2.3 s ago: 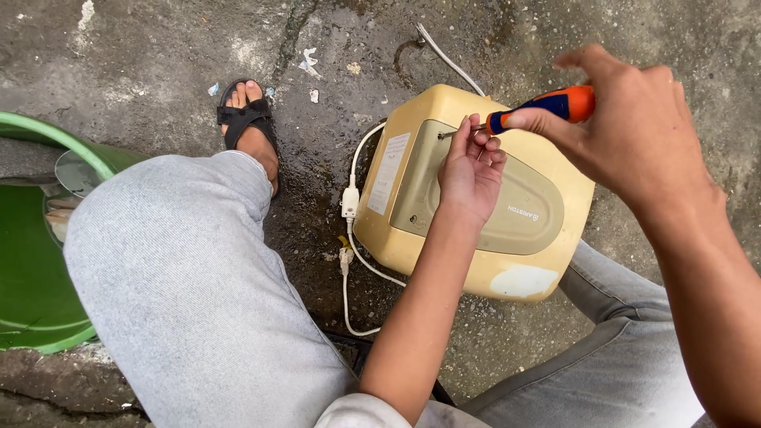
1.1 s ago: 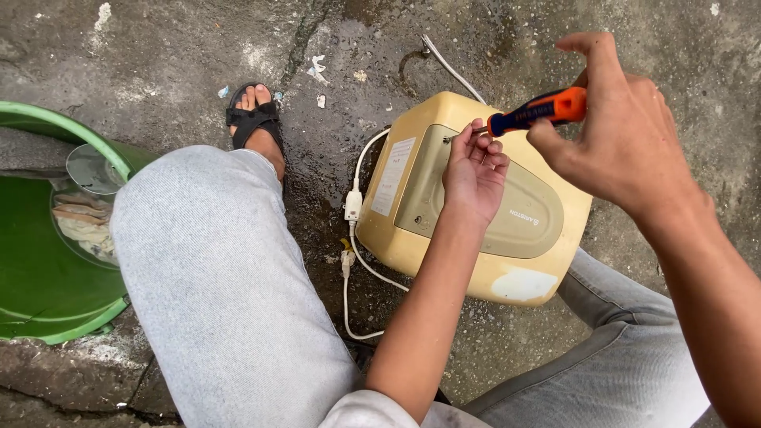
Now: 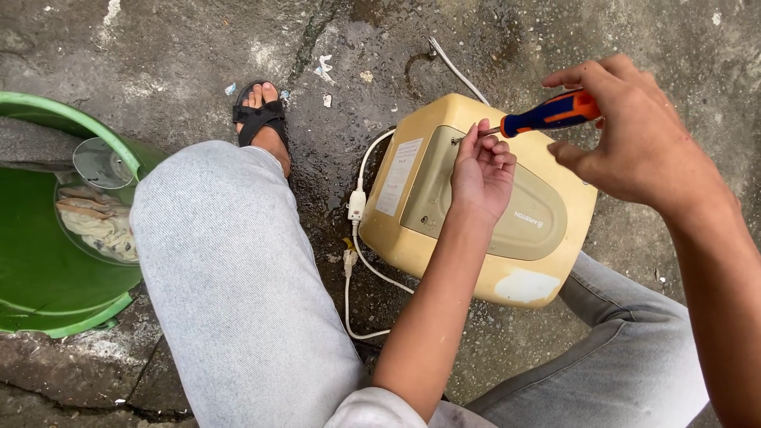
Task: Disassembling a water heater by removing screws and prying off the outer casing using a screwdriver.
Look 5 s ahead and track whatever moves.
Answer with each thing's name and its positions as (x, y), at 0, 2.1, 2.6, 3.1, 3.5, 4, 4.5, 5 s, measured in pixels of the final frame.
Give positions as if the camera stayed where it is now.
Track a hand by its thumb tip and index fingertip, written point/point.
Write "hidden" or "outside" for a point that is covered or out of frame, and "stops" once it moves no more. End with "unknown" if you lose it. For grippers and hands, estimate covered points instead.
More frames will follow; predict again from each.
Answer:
orange and blue screwdriver: (535, 118) (512, 155) (507, 153) (504, 150) (519, 139) (522, 125) (527, 125) (537, 127)
left hand: (478, 125)/(485, 123) (464, 137)/(475, 132) (462, 136)/(474, 132) (461, 138)/(471, 133) (463, 131)/(478, 126) (475, 121)/(490, 123) (477, 122)/(490, 125) (468, 125)/(497, 126)

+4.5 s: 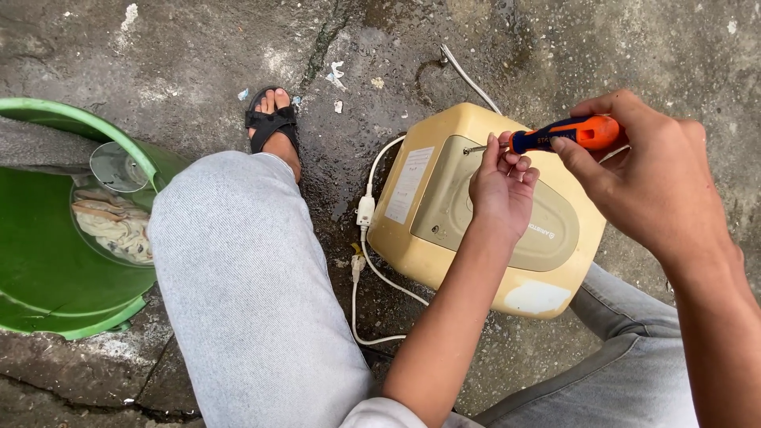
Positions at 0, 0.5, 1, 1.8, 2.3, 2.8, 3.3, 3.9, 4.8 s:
orange and blue screwdriver: (547, 138) (557, 141) (666, 206) (690, 250) (685, 249) (599, 160) (563, 145) (556, 134) (538, 128)
left hand: (494, 133)/(507, 136) (486, 136)/(515, 138) (491, 172)/(429, 147) (484, 167)/(450, 179) (483, 167)/(450, 166) (478, 167)/(438, 161) (477, 167)/(434, 156) (477, 166)/(431, 154) (485, 147)/(454, 127)
right hand: (562, 146)/(573, 127) (583, 147)/(596, 125) (715, 224)/(727, 216) (730, 272)/(730, 270) (722, 270)/(723, 265) (627, 157)/(633, 149) (586, 138)/(596, 131) (573, 129)/(586, 116) (518, 114)/(568, 81)

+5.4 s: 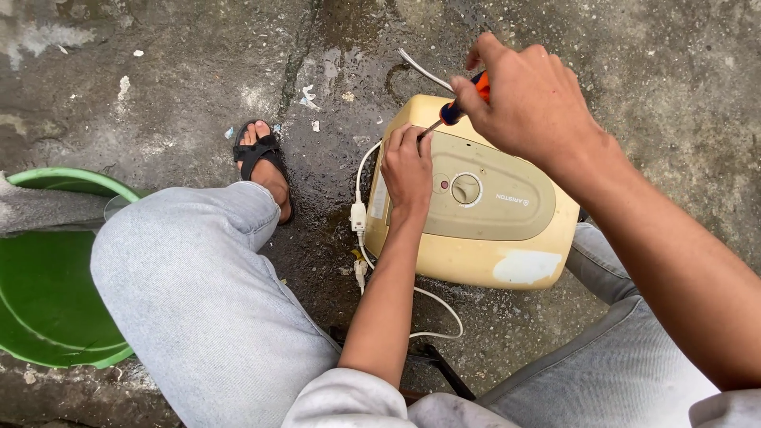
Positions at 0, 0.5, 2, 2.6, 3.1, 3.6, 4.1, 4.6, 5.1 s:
orange and blue screwdriver: (457, 108) (452, 112) (476, 114) (487, 108) (498, 111) (604, 168) (656, 177) (719, 177) (716, 126)
beige water heater cover panel with dial: (476, 189) (476, 189) (476, 189) (476, 189) (476, 189) (480, 195) (485, 187) (494, 133) (490, 72)
small metal screw: hidden hidden hidden hidden hidden (420, 140) (419, 128) (409, 54) outside
small metal screw: hidden hidden hidden hidden hidden hidden (406, 209) (391, 164) (371, 102)
left hand: (428, 135)/(422, 130) (427, 136)/(422, 130) (430, 137)/(421, 133) (431, 137)/(422, 133) (429, 136)/(418, 133) (442, 158)/(411, 163) (445, 147)/(417, 152) (445, 83)/(412, 83) (439, 5)/outside
right hand: (455, 86)/(477, 64) (444, 57)/(487, 46) (478, 123)/(480, 77) (472, 129)/(478, 88) (493, 110)/(505, 92) (612, 161)/(624, 153) (682, 167)/(680, 173) outside (752, 77)/(757, 93)

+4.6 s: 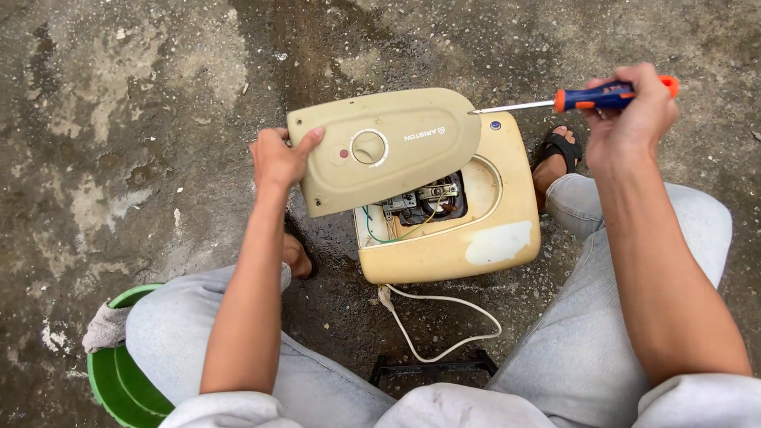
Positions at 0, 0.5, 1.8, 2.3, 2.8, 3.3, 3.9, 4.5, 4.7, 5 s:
orange and blue screwdriver: (583, 99) (549, 61) (460, 94) (467, 86) (463, 96) (501, 93) (508, 92) (521, 98) (532, 94) (537, 109)
beige water heater cover panel with dial: (383, 147) (347, 109) (335, 76) (343, 49) (339, 54) (337, 83) (335, 82) (330, 87) (337, 87) (341, 106)
small metal screw: (298, 121) (252, 75) hidden hidden hidden hidden hidden hidden hidden (242, 98)
small metal screw: (317, 202) (276, 167) (279, 152) (280, 106) (283, 121) hidden hidden hidden hidden hidden
left hand: (325, 130)/(310, 139) (285, 88)/(264, 94) (262, 66)/(268, 86) (237, 96)/(287, 110) (239, 105)/(294, 116) (237, 108)/(296, 120) (257, 103)/(295, 117) (232, 95)/(291, 114) (227, 93)/(286, 111) (243, 120)/(278, 112)
right hand: (617, 74)/(625, 82) (547, 13)/(561, 21) (439, 56)/(451, 62) (449, 41)/(456, 45) (447, 64)/(456, 60) (459, 100)/(471, 91) (462, 100)/(478, 91) (475, 109)/(487, 95) (485, 107)/(500, 96) (491, 119)/(493, 117)

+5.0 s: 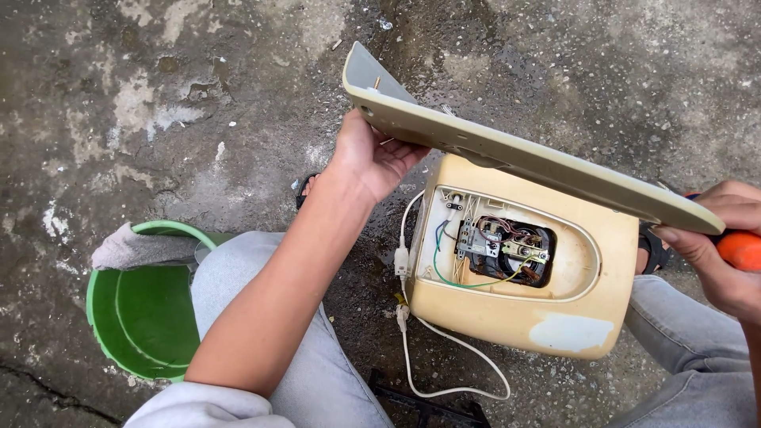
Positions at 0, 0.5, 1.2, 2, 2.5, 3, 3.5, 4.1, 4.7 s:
orange and blue screwdriver: (735, 247) (719, 223) (750, 271) (739, 279) (750, 286) (755, 291) outside outside outside
beige water heater cover panel with dial: (523, 160) (503, 192) (494, 195) (494, 196) (499, 206) (498, 213) (505, 228) (533, 243) (521, 278)
small metal screw: (377, 83) (345, 134) (331, 205) hidden hidden hidden hidden hidden hidden
left hand: (371, 111)/(408, 114) (355, 101)/(385, 94) (310, 101)/(370, 80) (312, 103)/(357, 98) (318, 114)/(332, 122) (319, 100)/(324, 119) (302, 95)/(297, 125) (460, 119)/(410, 173) (470, 148)/(425, 179)
right hand: (660, 228)/(660, 224) (686, 270)/(668, 251) (649, 312)/(656, 269) (645, 331)/(665, 292) (661, 346)/(674, 307) (663, 361)/(681, 314) (687, 377)/(699, 335) (684, 342)/(647, 337) (707, 414)/(661, 390)

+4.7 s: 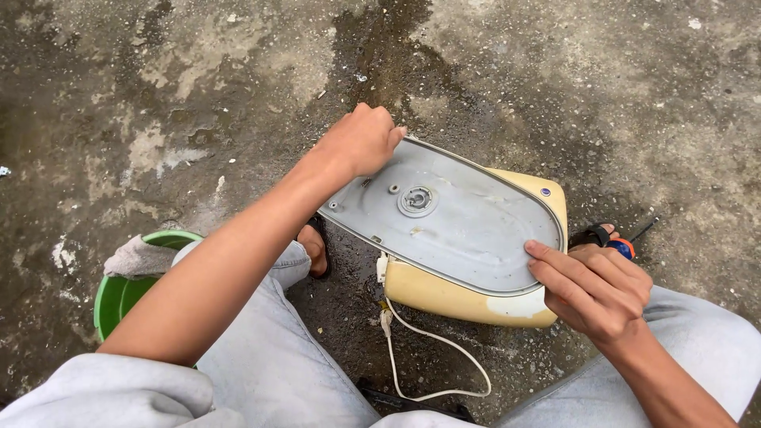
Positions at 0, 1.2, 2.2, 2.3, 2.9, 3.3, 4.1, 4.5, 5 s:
orange and blue screwdriver: (621, 248) (610, 212) (628, 217) (623, 211) (575, 200) (554, 195) (542, 220) stops
beige water heater cover panel with dial: (446, 214) (470, 143) (361, 219) (365, 222) (362, 217) (365, 210) stops
left hand: (405, 129)/(374, 152) (368, 113)/(374, 131) (360, 260)/(344, 257) (362, 267)/(348, 263) (350, 258)/(344, 258) (340, 171)/(316, 162) (443, 226)/(446, 217) (459, 223)/(466, 216) (449, 207)/(455, 200)
right hand: (556, 266)/(535, 264) (604, 182)/(596, 168) (661, 164)/(661, 168) (660, 169)/(656, 170) (619, 180)/(605, 174) (590, 170)/(584, 168) (568, 192)/(558, 199) (562, 195)/(554, 200) (559, 193)/(550, 199)

